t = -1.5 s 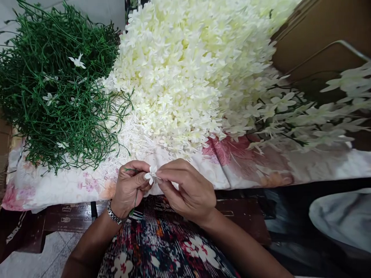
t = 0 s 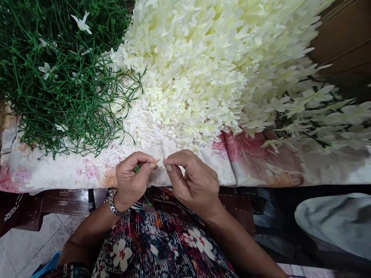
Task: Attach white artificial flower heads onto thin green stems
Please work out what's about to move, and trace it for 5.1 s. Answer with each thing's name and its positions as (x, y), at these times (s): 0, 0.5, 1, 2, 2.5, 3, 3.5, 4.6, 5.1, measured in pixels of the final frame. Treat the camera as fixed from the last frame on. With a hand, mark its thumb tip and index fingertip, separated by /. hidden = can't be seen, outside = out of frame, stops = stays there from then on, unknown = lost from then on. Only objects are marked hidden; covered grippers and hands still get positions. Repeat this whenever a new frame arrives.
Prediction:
thin green branched stem: (138, 170) (152, 173) (145, 169) (161, 163) (158, 170) (148, 170) (159, 167) (156, 168) (154, 167)
white artificial flower head: (161, 164) (160, 166) (159, 164) (189, 156) (169, 165) (164, 167) (172, 166) (160, 166) (158, 164)
thin white plastic stamen: hidden hidden hidden hidden hidden hidden (178, 165) (165, 165) (163, 165)
left hand: (154, 163)/(156, 163) (160, 172)/(163, 164) (153, 165)/(159, 165) (154, 162)/(162, 144) (166, 167)/(169, 169) (161, 168)/(163, 171) (158, 169)/(169, 168) (159, 168)/(161, 178) (158, 168)/(156, 181)
right hand: (169, 168)/(164, 166) (167, 169)/(163, 166) (167, 167)/(162, 165) (192, 161)/(191, 158) (177, 170)/(172, 166) (170, 171)/(167, 169) (180, 170)/(179, 168) (167, 167)/(166, 170) (165, 167)/(163, 170)

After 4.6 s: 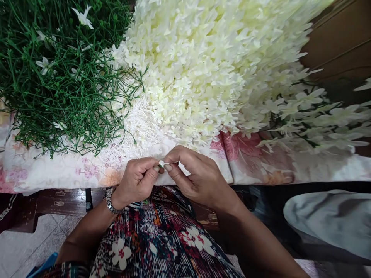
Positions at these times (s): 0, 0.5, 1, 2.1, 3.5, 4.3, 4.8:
thin green branched stem: (158, 167) (156, 165) (152, 167) (162, 170) (152, 162) (148, 178) (120, 156)
white artificial flower head: (162, 164) (159, 163) (160, 166) (166, 168) (159, 163) (140, 183) (103, 169)
left hand: (161, 167)/(163, 177) (160, 167)/(157, 180) (158, 167)/(154, 180) (161, 174)/(161, 183) (154, 163)/(154, 176) (154, 179)/(162, 173) (124, 157)/(128, 160)
right hand: (169, 166)/(168, 169) (166, 166)/(165, 169) (177, 175)/(175, 157) (174, 172)/(169, 172) (176, 171)/(169, 156) (160, 185)/(150, 178) (198, 153)/(192, 150)

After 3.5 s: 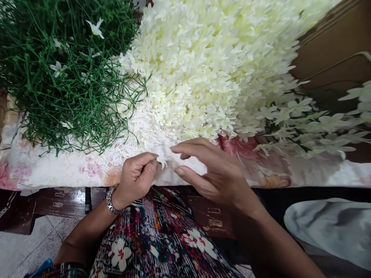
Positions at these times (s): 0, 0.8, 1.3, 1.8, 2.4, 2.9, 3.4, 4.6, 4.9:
thin green branched stem: (155, 161) (151, 176) (124, 155) (120, 154) (146, 161) (146, 157) (144, 160) stops
white artificial flower head: (162, 161) (143, 181) (108, 166) (111, 165) (154, 160) (155, 154) (145, 154) (140, 158) (140, 160)
white artificial flower head: hidden hidden hidden hidden hidden hidden (164, 159) (160, 164) (159, 164)
thin white plastic stamen: hidden hidden hidden hidden (192, 153) (182, 157) (168, 158) (163, 161) (161, 161)
left hand: (158, 161)/(157, 173) (157, 177)/(165, 171) (129, 155)/(132, 158) (129, 157)/(134, 156) (149, 163)/(158, 152) (156, 158)/(157, 161) (163, 159)/(160, 166) (160, 163)/(160, 162) (159, 165)/(158, 158)
right hand: (179, 169)/(173, 154) (163, 182)/(154, 176) (199, 154)/(194, 150) (145, 160)/(147, 164) (189, 157)/(186, 151) (184, 161)/(182, 159) (172, 162)/(169, 158) (166, 170)/(162, 165) (165, 170)/(160, 168)

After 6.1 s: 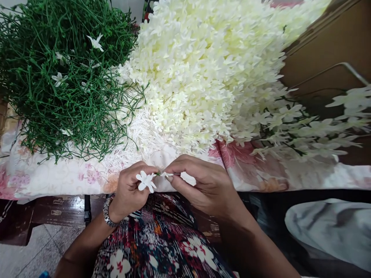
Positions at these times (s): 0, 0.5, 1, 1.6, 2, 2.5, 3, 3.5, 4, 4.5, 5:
thin green branched stem: (157, 174) (156, 175) (158, 174) (154, 173) (144, 174) (144, 175) (144, 174) (150, 175) (153, 177) (154, 176) (153, 174)
white artificial flower head: (146, 181) (151, 182) (154, 180) (156, 176) (149, 173) (146, 173) (150, 176) (155, 176) (160, 177) (160, 175) (159, 173)
white artificial flower head: (165, 175) (162, 176) (162, 175) (159, 172) (157, 170) (160, 173) (160, 172) hidden hidden hidden hidden
thin white plastic stamen: (172, 175) (166, 176) (165, 174) (165, 172) (164, 171) hidden hidden hidden hidden hidden hidden
left hand: (153, 179)/(163, 176) (150, 180)/(160, 180) (147, 181)/(157, 180) (148, 176)/(157, 175) (147, 175)/(156, 177) (152, 177)/(155, 183) (152, 178)/(155, 183) (148, 180)/(152, 187) (146, 182)/(153, 187) (147, 181)/(154, 185) (148, 180)/(155, 185)
right hand: (174, 176)/(166, 175) (169, 176)/(163, 177) (167, 173)/(162, 176) (165, 172)/(159, 174) (163, 175)/(157, 170) (173, 180)/(166, 175) (169, 178)/(162, 176) (167, 177)/(161, 178) (166, 177)/(164, 182) (168, 175)/(164, 177) (166, 173)/(164, 179)

